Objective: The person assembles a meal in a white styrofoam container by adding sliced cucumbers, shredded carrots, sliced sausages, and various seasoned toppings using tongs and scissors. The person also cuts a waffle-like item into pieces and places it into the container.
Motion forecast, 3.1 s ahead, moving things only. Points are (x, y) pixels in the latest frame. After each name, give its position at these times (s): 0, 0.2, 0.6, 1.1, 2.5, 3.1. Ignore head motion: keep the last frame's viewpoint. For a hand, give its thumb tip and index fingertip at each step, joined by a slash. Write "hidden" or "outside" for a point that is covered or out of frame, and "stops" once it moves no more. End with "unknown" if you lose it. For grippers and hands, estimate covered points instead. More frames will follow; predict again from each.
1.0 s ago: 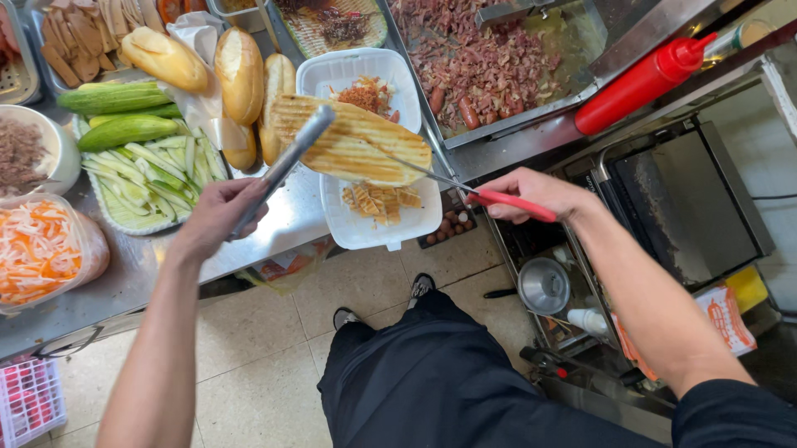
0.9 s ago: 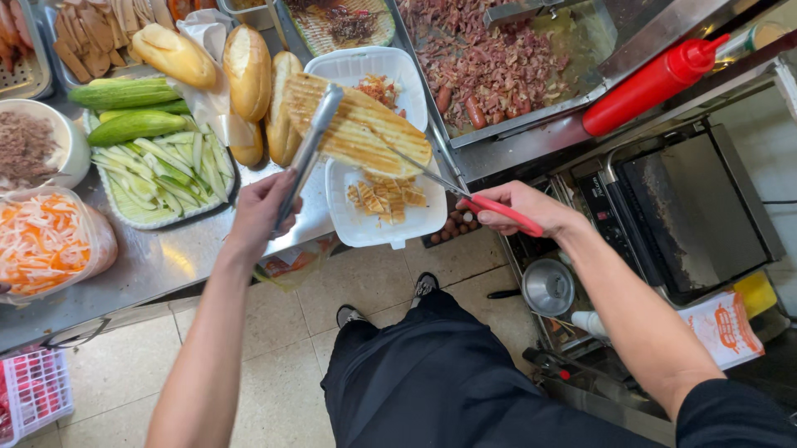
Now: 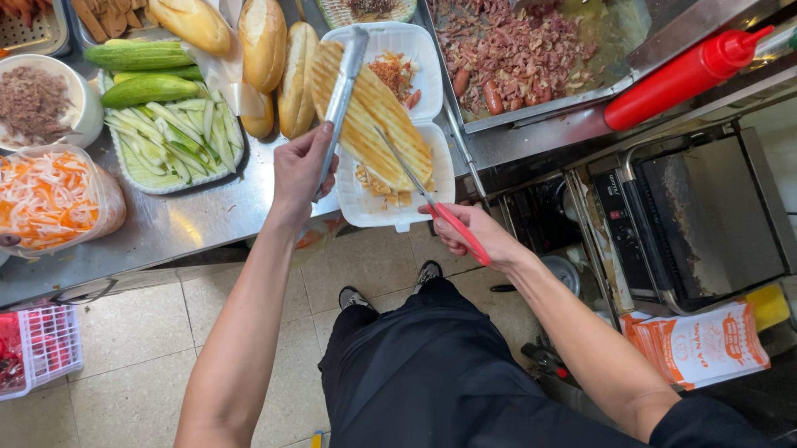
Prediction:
grilled flattened bread: (371, 117) (377, 122) (382, 137) (340, 134) (353, 171) (350, 169)
metal tongs: (340, 106) (347, 111) (344, 117) (301, 144) (323, 188) (322, 185)
red-handled scissors: (433, 203) (426, 198) (427, 196) (430, 220) (424, 221) (411, 219)
left hand: (329, 124)/(344, 132) (340, 135)/(352, 138) (333, 129)/(343, 141) (301, 161)/(320, 170) (321, 198)/(340, 209) (323, 195)/(342, 203)
right hand: (434, 222)/(419, 213) (424, 211)/(419, 219) (425, 211)/(425, 223) (432, 234)/(417, 235) (417, 223)/(406, 239) (409, 228)/(397, 242)

